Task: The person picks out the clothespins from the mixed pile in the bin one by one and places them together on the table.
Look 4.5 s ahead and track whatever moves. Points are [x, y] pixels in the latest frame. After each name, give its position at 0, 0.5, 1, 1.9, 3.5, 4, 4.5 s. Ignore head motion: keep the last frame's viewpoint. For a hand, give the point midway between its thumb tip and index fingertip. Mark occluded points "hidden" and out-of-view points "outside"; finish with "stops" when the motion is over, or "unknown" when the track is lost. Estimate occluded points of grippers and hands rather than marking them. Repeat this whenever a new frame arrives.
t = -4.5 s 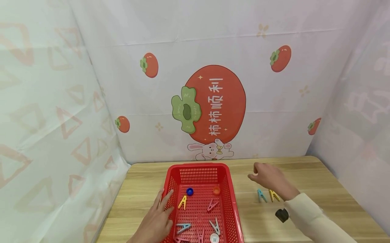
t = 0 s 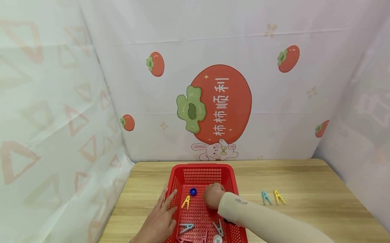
red clothespin: hidden hidden [212, 188] [238, 177] hidden hidden hidden

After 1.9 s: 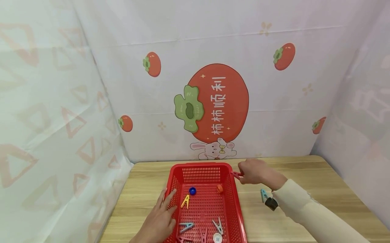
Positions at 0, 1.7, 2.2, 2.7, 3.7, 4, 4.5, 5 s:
red clothespin: [236, 175] hidden hidden hidden [286, 190] [286, 190] [288, 192] [288, 192]

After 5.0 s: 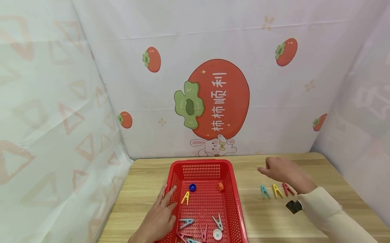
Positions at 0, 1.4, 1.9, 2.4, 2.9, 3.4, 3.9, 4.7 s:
right hand: [265, 173] [215, 173] [201, 179] [192, 182] [189, 189] [186, 194] [185, 199] [187, 201]

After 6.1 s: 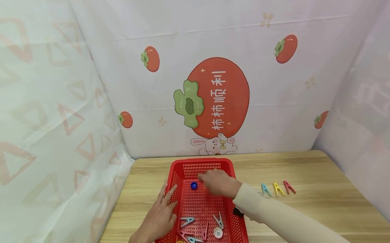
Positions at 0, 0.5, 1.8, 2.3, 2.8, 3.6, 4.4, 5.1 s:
yellow clothespin: hidden hidden [262, 173] [280, 178] [295, 182] [302, 185] stops
right hand: [204, 187] [214, 182] [264, 176] [282, 180] [297, 183] [306, 187] stops

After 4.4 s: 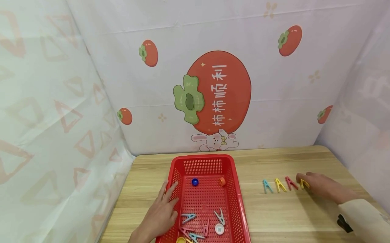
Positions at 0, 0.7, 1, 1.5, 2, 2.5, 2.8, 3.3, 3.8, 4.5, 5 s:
right hand: [306, 185] [305, 184] [308, 181] [284, 173] [254, 176] [224, 187] [212, 193] [196, 210] [188, 218] [187, 225] [187, 219]

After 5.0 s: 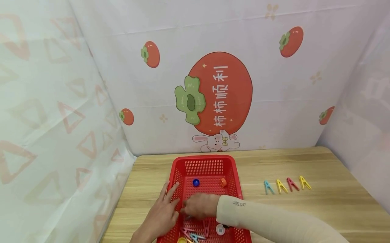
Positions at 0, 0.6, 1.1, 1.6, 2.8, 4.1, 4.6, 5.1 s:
light blue clothespin: [188, 217] hidden hidden hidden [218, 175] [264, 192] [274, 202] [276, 208]
right hand: [188, 219] [193, 206] unknown

